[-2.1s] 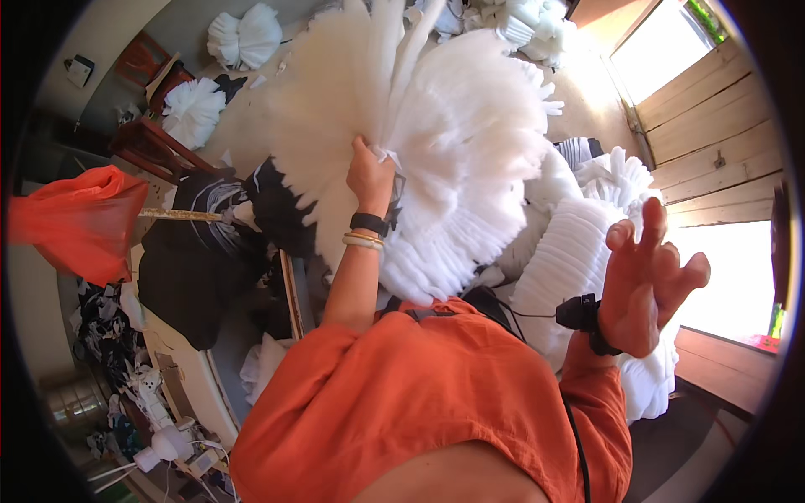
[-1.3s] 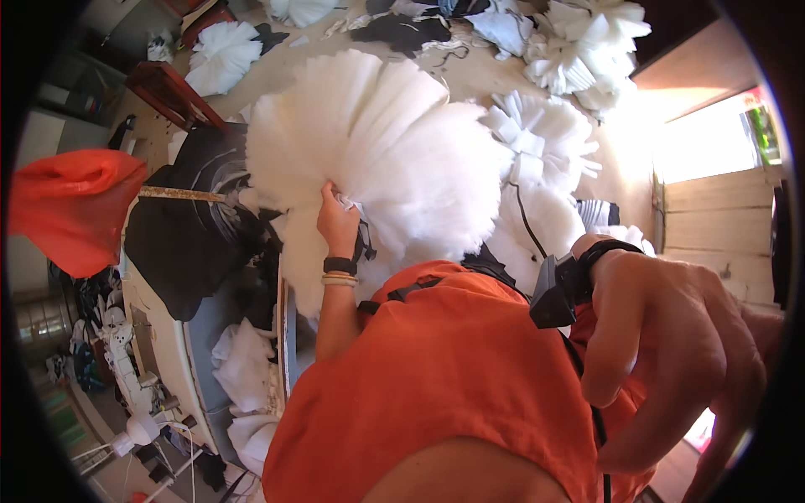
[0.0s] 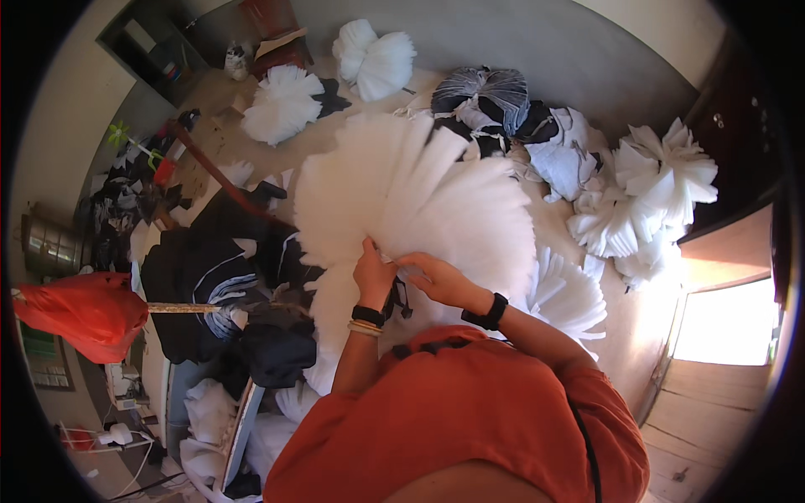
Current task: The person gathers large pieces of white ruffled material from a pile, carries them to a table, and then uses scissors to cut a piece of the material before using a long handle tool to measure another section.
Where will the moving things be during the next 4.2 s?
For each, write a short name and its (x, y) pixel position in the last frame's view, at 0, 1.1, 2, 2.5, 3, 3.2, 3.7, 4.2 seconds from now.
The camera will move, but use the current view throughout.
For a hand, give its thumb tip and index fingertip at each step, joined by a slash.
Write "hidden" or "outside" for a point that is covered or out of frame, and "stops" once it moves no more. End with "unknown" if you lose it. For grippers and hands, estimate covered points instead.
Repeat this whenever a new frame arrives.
tied bundle of white padding pieces: (405, 236) (335, 124) (281, 89) (234, 86) (213, 95) (208, 100) (190, 95) (179, 94)
left hand: (395, 255)/(375, 239) (328, 125)/(321, 142) (291, 95)/(279, 95) (247, 81)/(237, 84) (225, 94)/(219, 97) (217, 103)/(215, 104) (192, 108)/(191, 107) (184, 102)/(183, 105)
right hand: (412, 278)/(402, 264) (337, 134)/(340, 134) (291, 86)/(291, 90) (238, 77)/(245, 78) (215, 83)/(218, 84) (210, 93)/(211, 96) (186, 86)/(187, 87) (178, 84)/(177, 86)

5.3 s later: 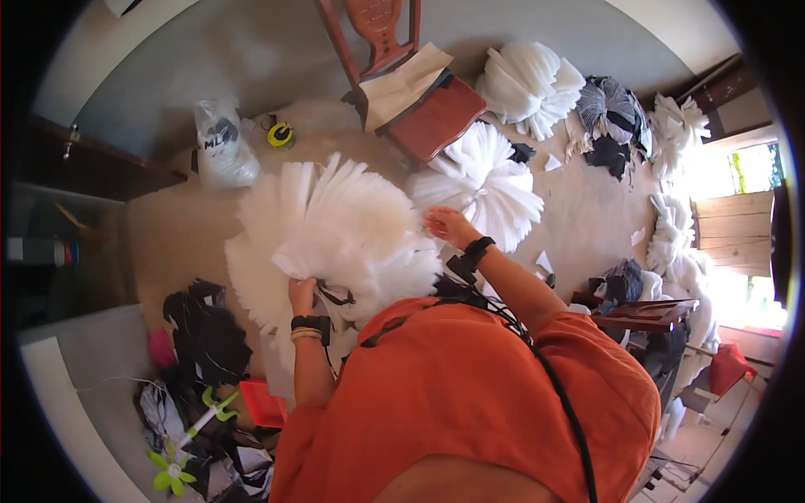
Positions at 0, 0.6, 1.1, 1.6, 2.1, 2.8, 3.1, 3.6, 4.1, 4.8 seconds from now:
tied bundle of white padding pieces: (330, 258) (309, 285) (314, 290) (271, 307) (218, 302) (132, 282) (105, 273) (88, 274) (72, 256) (57, 296)
brown paper pattern: (404, 86) (404, 86) (415, 83) (358, 119) (242, 146) (115, 233) (94, 223) (75, 236) (58, 244) (44, 271)
left hand: (312, 274)/(305, 268) (302, 311)/(291, 309) (306, 308)/(297, 310) (270, 329)/(268, 340) (231, 322)/(232, 317) (136, 289)/(138, 292) (112, 274)/(111, 277) (93, 275)/(93, 279) (77, 264)/(76, 264) (56, 293)/(61, 295)
right hand: (434, 207)/(429, 206) (400, 140)/(400, 142) (418, 101)/(419, 103) (353, 156)/(350, 157) (250, 180)/(247, 181) (130, 221)/(130, 222) (102, 214)/(104, 214) (84, 235)/(88, 234) (69, 254)/(70, 254) (54, 286)/(55, 286)

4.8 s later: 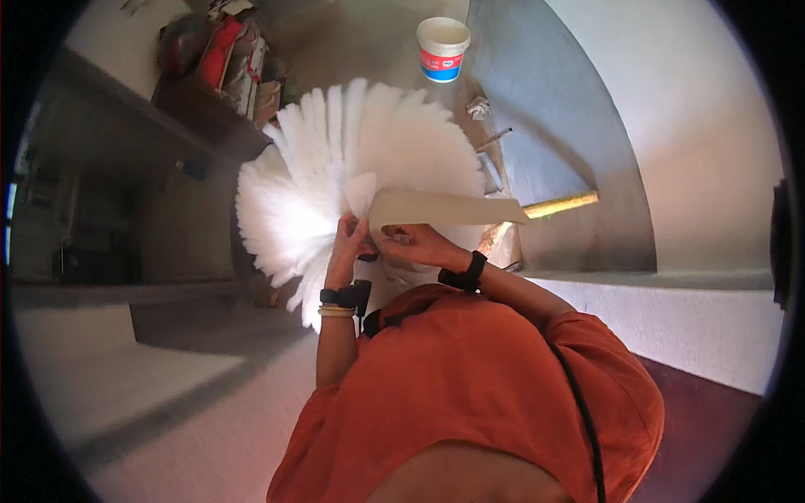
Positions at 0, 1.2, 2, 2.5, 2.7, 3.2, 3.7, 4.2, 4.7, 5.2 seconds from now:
tied bundle of white padding pieces: (355, 195) outside outside outside outside outside outside (467, 15) (567, 77) (660, 151)
brown paper pattern: (443, 211) outside outside outside outside outside outside (443, 19) (565, 75) (669, 203)
left hand: (364, 217)/(361, 213) (340, 1)/(345, 8) outside outside outside outside outside (442, 13)/(442, 22) (546, 70)/(542, 83) (654, 151)/(653, 158)
right hand: (387, 246)/(385, 233) (353, 9)/(346, 11) outside outside outside outside outside (419, 11)/(436, 29) (553, 63)/(563, 84) (670, 201)/(669, 217)

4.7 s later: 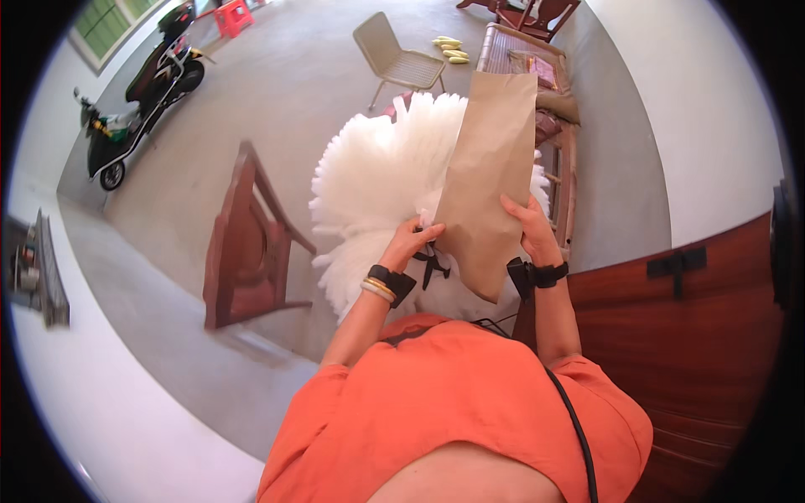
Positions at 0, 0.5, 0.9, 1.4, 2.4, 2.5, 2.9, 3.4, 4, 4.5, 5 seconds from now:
tied bundle of white padding pieces: (409, 207) (347, 95) (294, 90) (267, 69) (251, 23) (250, 18) (250, 10) (241, 5) outside outside outside
brown paper pattern: (491, 182) (405, 27) outside outside outside outside outside outside outside outside outside
left hand: (440, 224)/(440, 226) (363, 99)/(364, 99) (298, 97)/(297, 98) (277, 67)/(276, 70) (253, 24)/(252, 26) (253, 19)/(252, 21) (250, 11)/(249, 13) (240, 6)/(238, 8) outside outside outside
right hand: (505, 194)/(497, 180) (452, 63)/(451, 62) (360, 36)/(356, 36) (307, 29)/(308, 28) outside outside outside outside outside outside outside

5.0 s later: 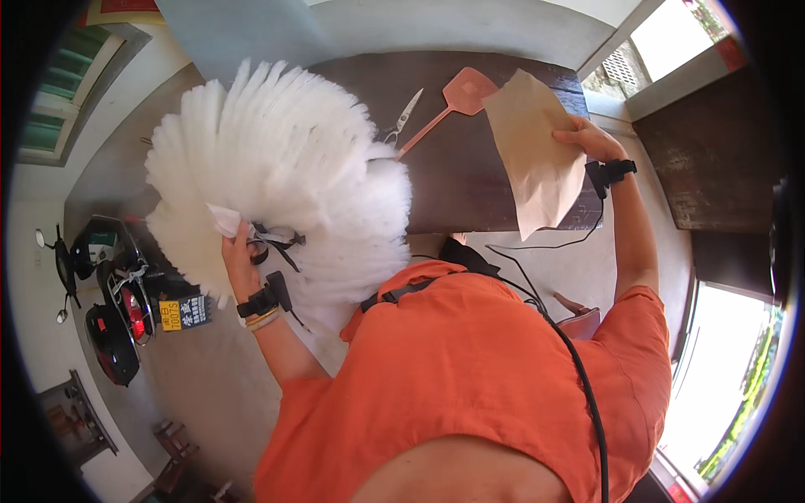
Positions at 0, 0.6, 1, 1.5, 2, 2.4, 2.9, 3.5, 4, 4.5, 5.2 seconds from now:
tied bundle of white padding pieces: (279, 201) (280, 222) (276, 181) (343, 132) (367, 121) (374, 118) (373, 115) (384, 112) stops
brown paper pattern: (535, 148) (553, 141) stops
pink fly swatter: (447, 112) (447, 112) (467, 130) (469, 89) stops
left hand: (243, 217)/(240, 215) (244, 239)/(239, 238) (245, 191)/(250, 202) (338, 141)/(340, 125) (371, 134)/(365, 119) (356, 110)/(372, 117) (357, 109)/(374, 119) (384, 131)/(393, 130) (376, 115)/(384, 99) (61, 215)/(62, 212) (321, 139)/(315, 80)
right hand: (556, 132)/(545, 121) (441, 145)/(429, 133) (462, 157)/(450, 154) (366, 146)/(371, 135) (390, 81)/(387, 98) (415, 62)/(427, 64) (381, 103)/(392, 118) (370, 117)/(376, 134) (409, 81)/(401, 85) (395, 86)/(395, 90) (395, 120)/(395, 116)

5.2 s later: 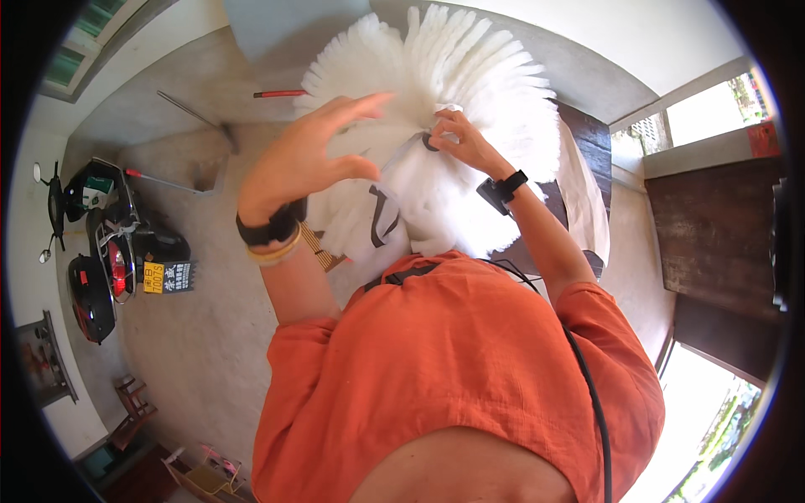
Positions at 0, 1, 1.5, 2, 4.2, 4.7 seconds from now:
tied bundle of white padding pieces: (430, 132) (448, 154) (444, 144) (326, 132) (397, 156) (389, 154)
metal tailor's scissors: hidden hidden hidden (456, 128) (433, 192) (433, 183)
left hand: (376, 154)/(381, 89) (440, 168)/(446, 158) (428, 150)/(419, 152) (263, 139)/(271, 147) (381, 159)/(379, 148) (385, 163)/(377, 145)
right hand: (435, 140)/(436, 135) (488, 102)/(483, 99) (465, 95)/(456, 89) (508, 185)/(507, 177) (457, 225)/(452, 212) (458, 209)/(453, 196)

